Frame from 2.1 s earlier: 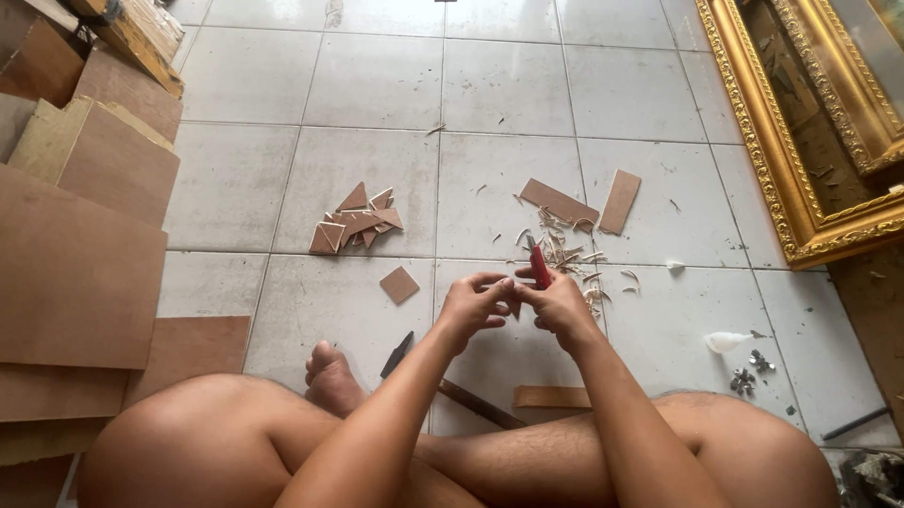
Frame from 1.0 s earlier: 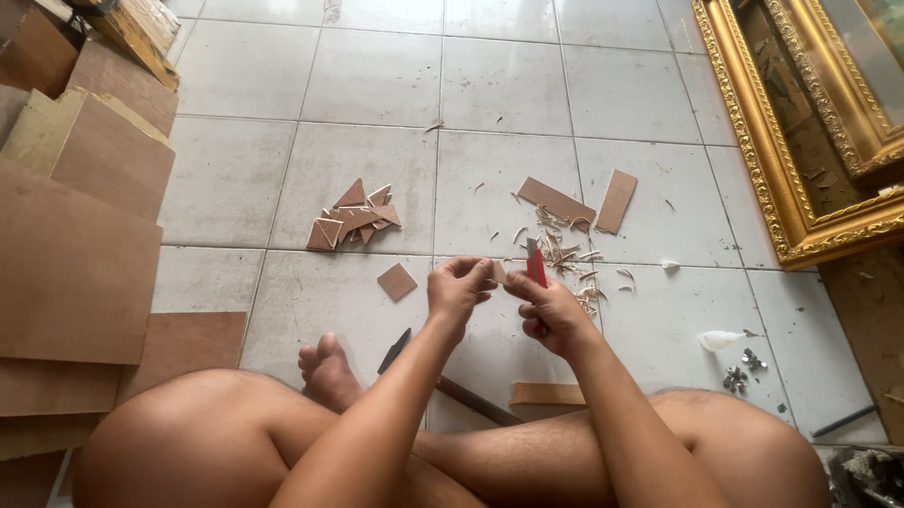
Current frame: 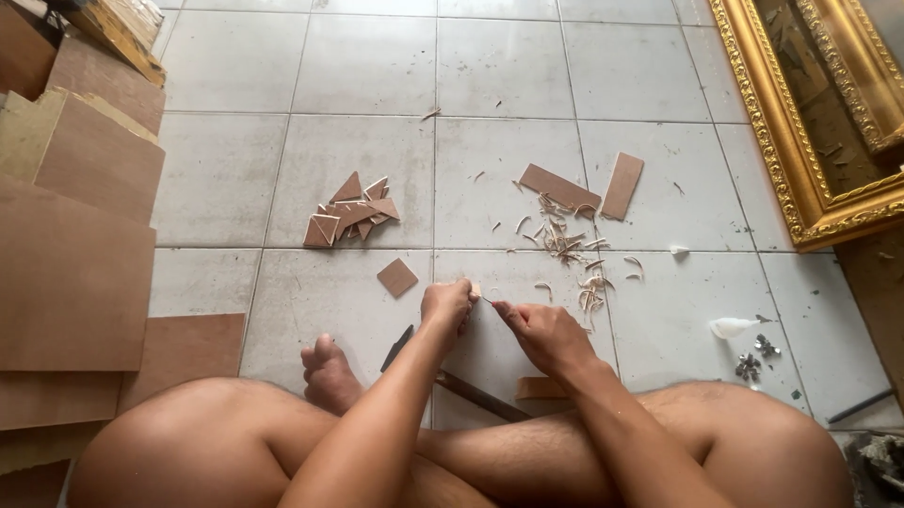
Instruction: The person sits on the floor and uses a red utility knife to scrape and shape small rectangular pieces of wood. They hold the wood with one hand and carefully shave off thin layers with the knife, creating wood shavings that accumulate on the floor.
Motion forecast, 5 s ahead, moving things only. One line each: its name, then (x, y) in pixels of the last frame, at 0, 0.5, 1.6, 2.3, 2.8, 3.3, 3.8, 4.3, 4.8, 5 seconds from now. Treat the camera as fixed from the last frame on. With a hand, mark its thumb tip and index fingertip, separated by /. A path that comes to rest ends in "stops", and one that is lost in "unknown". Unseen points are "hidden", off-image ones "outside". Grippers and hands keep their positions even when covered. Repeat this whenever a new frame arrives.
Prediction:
red utility knife: (507, 310) (507, 307) (505, 301) (527, 253) (555, 262) (518, 298) (517, 301) (513, 300) (512, 298) (510, 293)
small triangular wood piece: (473, 291) (474, 290) (475, 291) (491, 258) (457, 259) (481, 282) stops
left hand: (467, 293)/(475, 304) (468, 290)/(477, 299) (468, 289)/(478, 298) (494, 262)/(502, 278) (460, 260)/(463, 266) (475, 280)/(485, 291) stops
right hand: (500, 297)/(524, 346) (495, 295)/(519, 340) (490, 279)/(510, 316) (492, 265)/(498, 276) (563, 235)/(542, 235) (505, 287)/(529, 331) (505, 285)/(529, 333) (503, 286)/(527, 334) (499, 281)/(524, 321) (499, 274)/(521, 311)

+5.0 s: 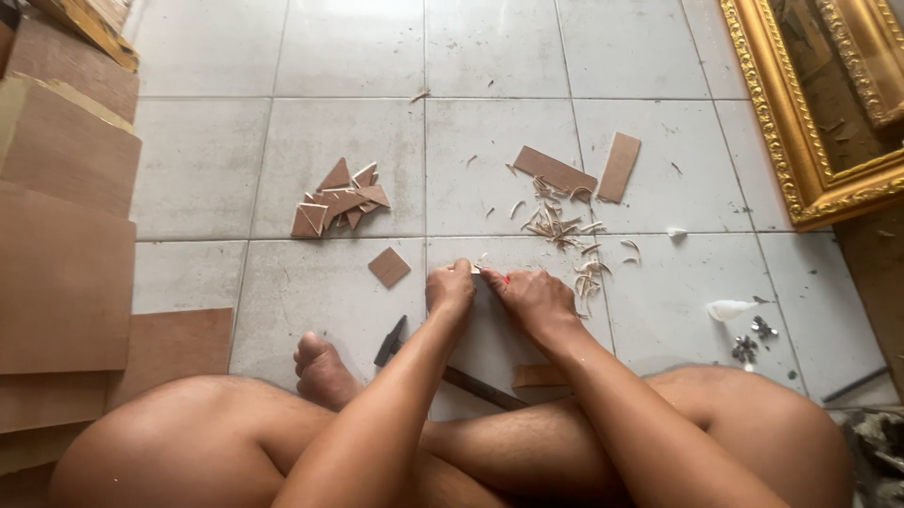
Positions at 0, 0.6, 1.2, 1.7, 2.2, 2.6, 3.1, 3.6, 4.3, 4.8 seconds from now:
red utility knife: (501, 281) (516, 240) (504, 221) (510, 254) (559, 232) (511, 252) (485, 247) (483, 246) (487, 257) (504, 298)
small brown plywood piece: (388, 267) (388, 267) (388, 267) (428, 266) (472, 262) (487, 260) (472, 249) (473, 248) (483, 251) (475, 246)
left hand: (468, 268)/(477, 278) (486, 256)/(488, 281) (459, 250)/(469, 266) (425, 284)/(414, 257) (461, 279)/(470, 252) (464, 275)/(475, 273) (461, 265)/(462, 263) (473, 263)/(464, 261) (475, 264)/(467, 248) (472, 255)/(461, 247)
right hand: (489, 261)/(513, 299) (488, 256)/(497, 262) (475, 228)/(475, 228) (485, 260)/(480, 255) (541, 227)/(546, 207) (502, 262)/(500, 266) (484, 260)/(495, 264) (485, 256)/(495, 260) (490, 268)/(501, 274) (507, 311)/(517, 315)

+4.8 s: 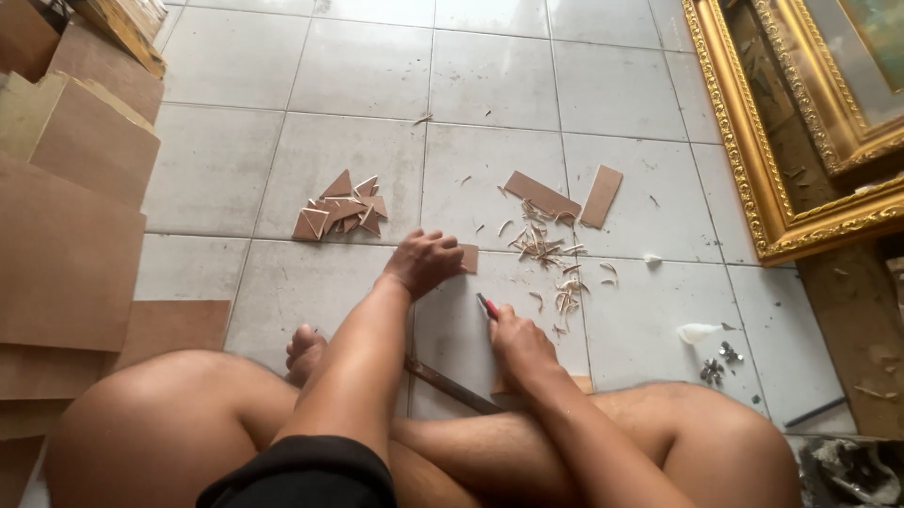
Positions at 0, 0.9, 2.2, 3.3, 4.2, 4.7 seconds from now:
red utility knife: (490, 309) (488, 266) (479, 260) (491, 313) (504, 262) (518, 251)
small brown plywood piece: (466, 258) (473, 268) (471, 261) (474, 266) (478, 272) (487, 264)
left hand: (463, 267)/(454, 259) (453, 278)/(459, 274) (471, 275)/(457, 270) (458, 274)/(458, 268) (477, 278)/(478, 271) (470, 261)/(470, 261)
right hand: (493, 321)/(502, 326) (490, 274)/(496, 280) (479, 271)/(488, 276) (495, 323)/(502, 329) (487, 277)/(490, 281) (493, 262)/(497, 270)

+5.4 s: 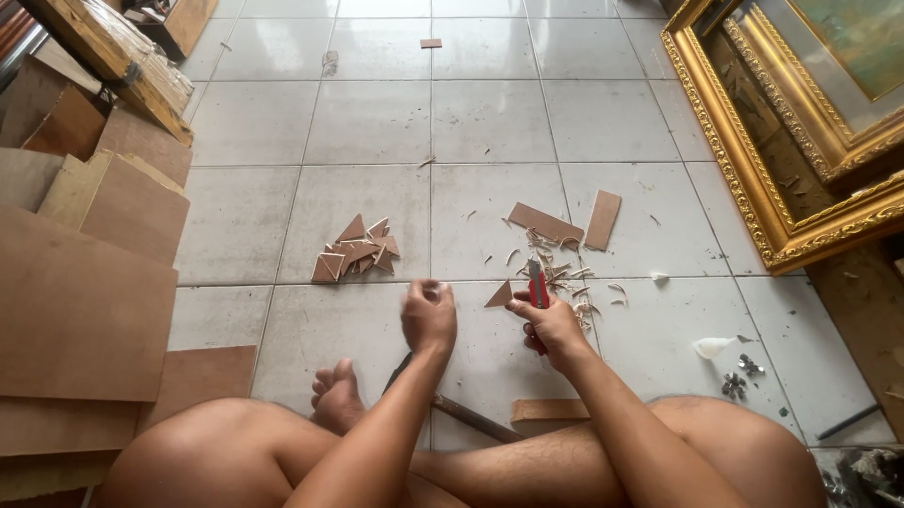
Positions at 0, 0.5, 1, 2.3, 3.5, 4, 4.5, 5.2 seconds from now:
red utility knife: (537, 289) (527, 291) (521, 294) (503, 337) (495, 326) (532, 311) (518, 315) (502, 341)
small brown plywood piece: (500, 296) (491, 303) (492, 306) (476, 320) (478, 321) (479, 314) (488, 331) (475, 327)
left hand: (444, 288)/(437, 286) (474, 302)/(486, 294) (484, 299)/(497, 322) (467, 316)/(480, 327) (470, 316)/(483, 329) (475, 314)/(482, 324) (486, 330)/(488, 343) (468, 329)/(478, 344)
right hand: (507, 303)/(516, 298) (511, 284)/(507, 294) (490, 305)/(498, 303) (495, 332)/(518, 365) (487, 320)/(512, 346) (513, 319)/(519, 336) (491, 335)/(497, 344) (490, 328)/(516, 375)

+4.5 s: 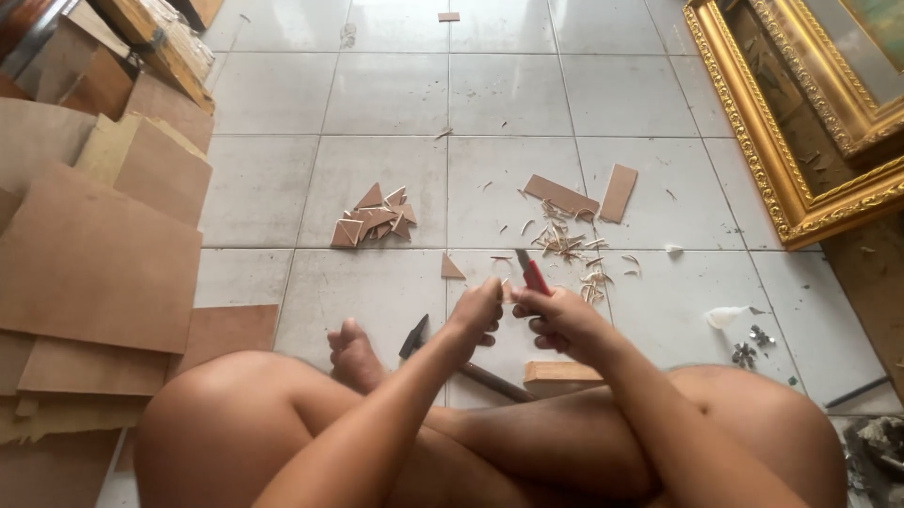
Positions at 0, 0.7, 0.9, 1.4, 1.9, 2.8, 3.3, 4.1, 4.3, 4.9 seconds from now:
red utility knife: (534, 277) (517, 304) stops
left hand: (503, 290)/(505, 302) (483, 296)/(492, 311) stops
right hand: (508, 295)/(513, 305) (506, 291)/(529, 337) (503, 292)/(529, 336) (504, 294)/(529, 337) (506, 292)/(531, 335) (507, 293)/(527, 334) stops

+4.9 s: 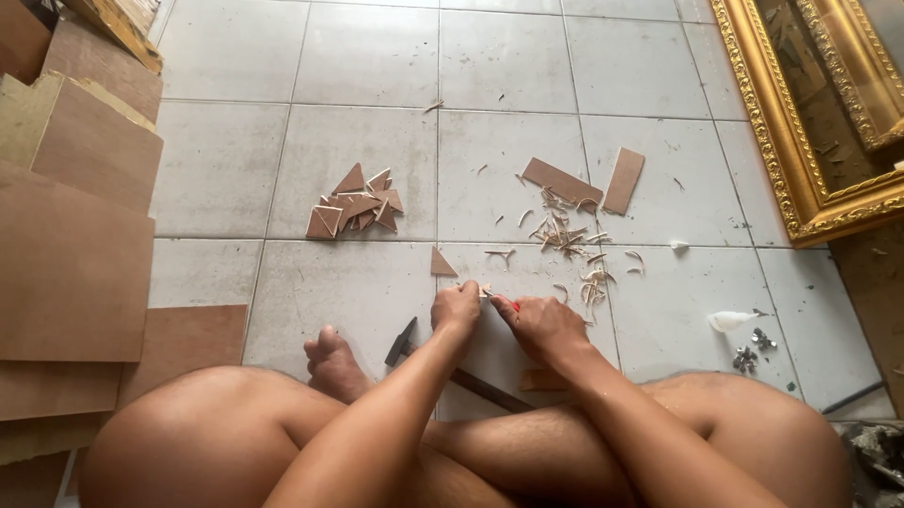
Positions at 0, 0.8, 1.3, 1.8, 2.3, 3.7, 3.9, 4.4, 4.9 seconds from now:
red utility knife: (511, 305) (525, 294) (522, 244) (538, 246) (544, 251) (522, 295) (523, 302) (516, 308) (516, 307)
small triangular wood piece: (441, 264) (441, 264) (436, 252) (470, 258) (506, 265) (479, 286) stops
left hand: (475, 288)/(478, 301) (475, 286)/(482, 303) (466, 285)/(451, 265) (476, 295)/(484, 282) (504, 288)/(502, 242) (473, 281)/(482, 299) stops
right hand: (497, 291)/(521, 330) (510, 275)/(526, 324) (492, 254)/(495, 264) (513, 253)/(508, 256) (514, 254)/(515, 256) (511, 289)/(523, 317) (509, 300)/(539, 334) (508, 301)/(526, 340) (509, 298)/(527, 335)

